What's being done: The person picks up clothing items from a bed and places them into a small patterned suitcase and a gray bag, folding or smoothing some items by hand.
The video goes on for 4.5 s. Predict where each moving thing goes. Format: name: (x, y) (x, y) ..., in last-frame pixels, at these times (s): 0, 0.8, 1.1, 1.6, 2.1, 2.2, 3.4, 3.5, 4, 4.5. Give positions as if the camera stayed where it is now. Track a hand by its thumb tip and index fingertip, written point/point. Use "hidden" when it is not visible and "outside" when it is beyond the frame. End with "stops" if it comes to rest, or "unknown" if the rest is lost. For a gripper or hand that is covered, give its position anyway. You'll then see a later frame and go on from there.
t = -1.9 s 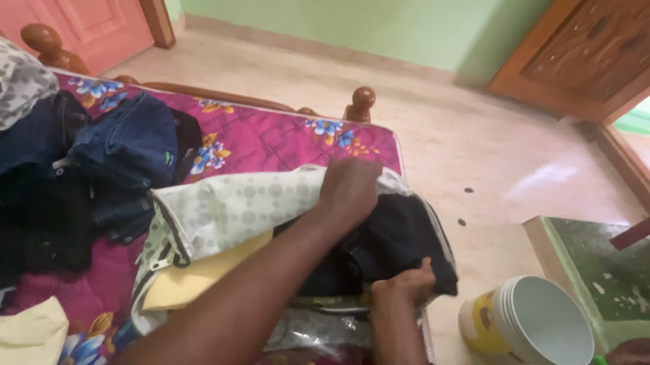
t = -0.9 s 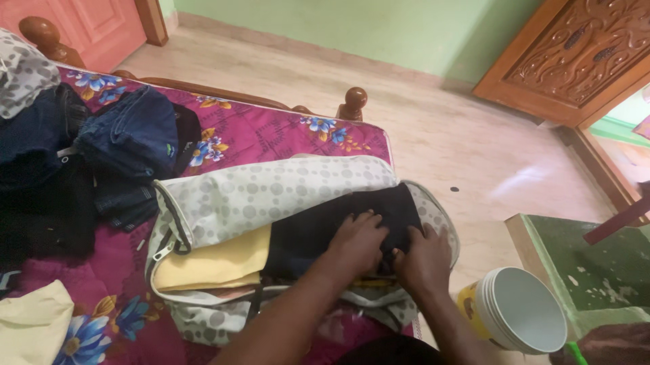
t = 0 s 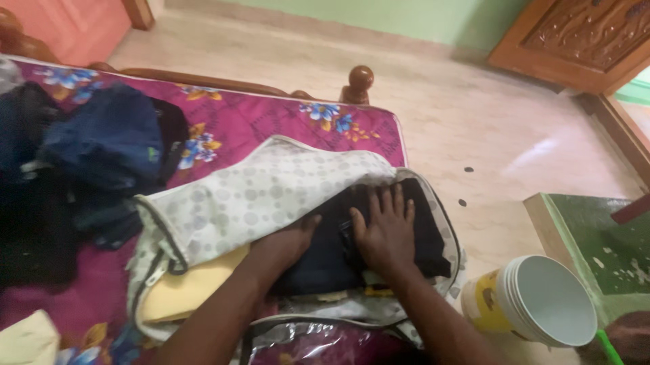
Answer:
open white polka-dot bag: (292, 243) (295, 243) (315, 229) (69, 279) stops
folded black trousers: (398, 231) (365, 233) stops
left hand: (315, 220)/(307, 197) (234, 247)/(227, 220) (241, 218)/(237, 194) (135, 305)/(128, 284) outside outside outside outside outside outside
right hand: (353, 210)/(373, 184) (281, 238)/(304, 208) (285, 222)/(310, 193) (132, 282)/(137, 257) (56, 326)/(71, 312) outside/(8, 334) outside outside outside outside

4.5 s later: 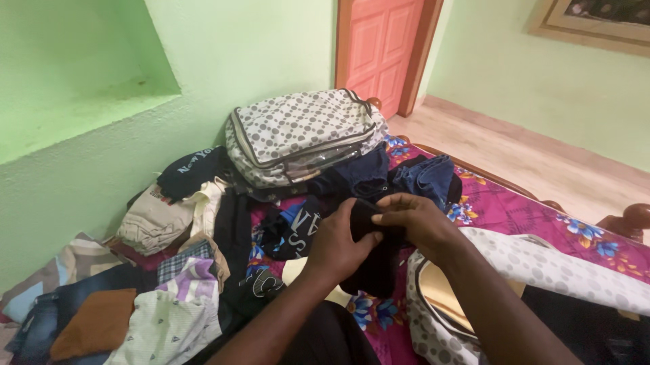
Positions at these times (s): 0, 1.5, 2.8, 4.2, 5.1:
small black garment: (374, 248) (360, 197) (304, 289) (565, 328) (575, 337)
left hand: (378, 233)/(356, 202) (335, 140)/(348, 137) (300, 254)/(304, 268) (555, 311)/(535, 274) (577, 349)/(570, 319)
right hand: (380, 215)/(379, 207) (383, 254)/(373, 237) (301, 265)/(301, 266) (587, 326)/(622, 303) (544, 322)/(562, 296)

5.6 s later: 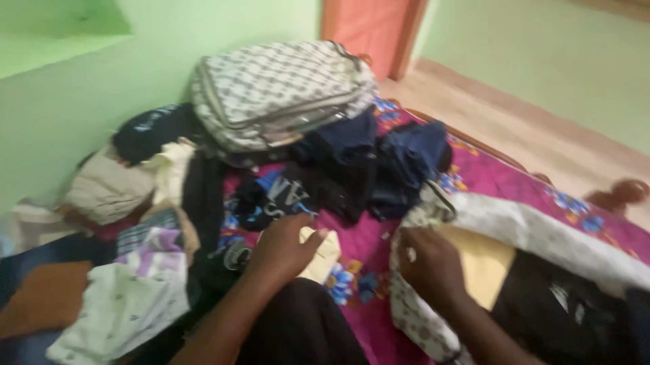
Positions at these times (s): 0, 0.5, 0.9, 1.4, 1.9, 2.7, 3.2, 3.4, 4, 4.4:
black T-shirt with blue lettering: (274, 201) (276, 206) (287, 218) (282, 204) (442, 136) (491, 283) (494, 287) (495, 288) (508, 292) (517, 252)
left hand: (328, 235)/(319, 227) (242, 227)/(236, 214) (262, 194)/(235, 182) (244, 188)/(248, 196) (390, 122)/(396, 124) (454, 258)/(442, 245) (457, 258)/(457, 238) (446, 258)/(454, 246) (467, 273)/(475, 249) (504, 209)/(494, 200)
right hand: (403, 247)/(402, 239) (283, 219)/(280, 195) (300, 213)/(298, 208) (324, 205)/(323, 195) (562, 160)/(569, 156) (603, 320)/outside (596, 349)/(596, 327) (578, 335)/(580, 313) outside/(587, 361) outside

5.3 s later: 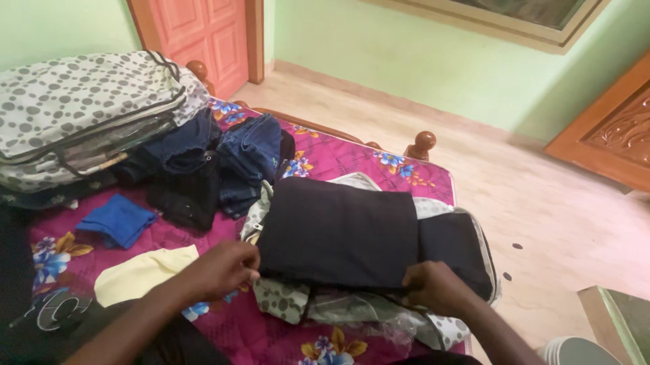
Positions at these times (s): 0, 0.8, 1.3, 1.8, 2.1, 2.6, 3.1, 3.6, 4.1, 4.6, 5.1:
black T-shirt with blue lettering: (340, 233) (343, 232) (347, 242) (343, 231) (343, 233) (357, 248) (357, 248) (353, 248) (313, 239) (302, 236) (360, 280)
left hand: (256, 277)/(249, 271) (283, 212)/(280, 206) (315, 192)/(290, 183) (307, 175)/(300, 169) (296, 200)/(297, 194) (301, 246)/(296, 235) (318, 245)/(311, 216) (313, 246)/(318, 224) (280, 193)/(280, 192) (320, 248)/(319, 223) (336, 224)/(325, 196)
right hand: (409, 302)/(410, 291) (413, 241)/(414, 238) (395, 220)/(395, 188) (405, 211)/(408, 203) (403, 214)/(414, 210) (407, 257)/(427, 261) (396, 251)/(415, 242) (402, 238)/(420, 234) (327, 207)/(335, 212) (342, 221)/(336, 226) (362, 266)/(354, 269)

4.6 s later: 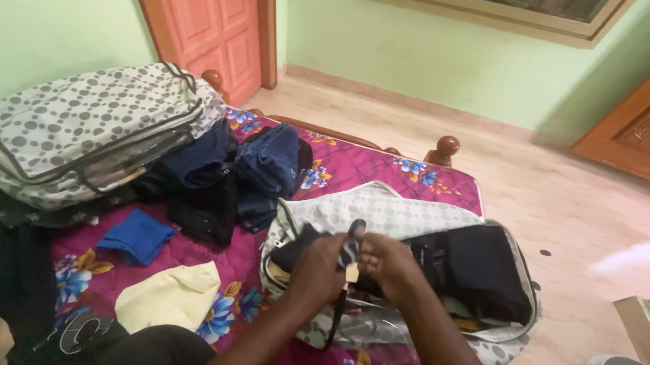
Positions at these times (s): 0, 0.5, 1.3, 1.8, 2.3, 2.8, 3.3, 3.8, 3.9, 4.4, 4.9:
black T-shirt with blue lettering: (330, 251) (393, 297) (336, 253) (331, 243) stops
black shorts with metal button: (203, 213) (203, 213) (203, 213) (203, 213) (199, 212) (163, 241) (199, 253) (400, 281) (408, 254) (410, 250) (397, 246)
left hand: (351, 265)/(349, 239) (365, 238)/(352, 208) (348, 191)/(343, 188) (175, 236)/(169, 232) (133, 284)/(110, 255) (156, 259)/(138, 263) (175, 262)/(181, 248) (378, 265)/(374, 246) (393, 245)/(383, 221) (404, 256)/(406, 229) (316, 224)/(316, 214)
right hand: (371, 235)/(364, 239) (395, 284)/(386, 286) (341, 237)/(346, 222) (278, 254)/(281, 251) (203, 241)/(198, 208) (144, 284)/(146, 280) (250, 224)/(212, 228) (413, 263)/(404, 262) (428, 244)/(422, 240) (424, 239)/(420, 219) (376, 220)/(371, 204)

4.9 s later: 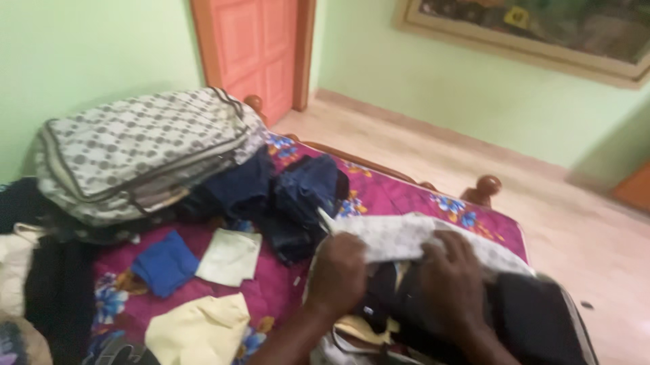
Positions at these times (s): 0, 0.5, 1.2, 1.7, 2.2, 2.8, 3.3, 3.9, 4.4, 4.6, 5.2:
open white polka-dot bag: (447, 299) (447, 299) (447, 299) (447, 299) (447, 299) (447, 299) (437, 308) (442, 308) (428, 307) (450, 302) (424, 280)
blue denim shorts: (308, 190) (305, 183) (299, 185) (557, 213) (517, 303) (535, 304) (536, 307) (544, 301) (519, 289) (522, 289) (525, 283)
left hand: (362, 264)/(361, 253) (284, 216)/(274, 207) (270, 197)/(285, 206) (442, 283)/(439, 263) (478, 320)/(475, 293) (511, 315)/(513, 305) (566, 336)/(566, 322) (526, 315)/(521, 302) (416, 236)/(416, 228) (434, 218)/(438, 214) (357, 217)/(350, 217)
right hand: (426, 265)/(421, 247) (286, 211)/(303, 168) (288, 200)/(295, 187) (537, 238)/(546, 219) (500, 349)/(499, 300) (559, 316)/(557, 304) (591, 321)/(587, 327) (552, 318)/(555, 316) (504, 307)/(506, 282) (498, 301)/(500, 279) (461, 276)/(461, 273)

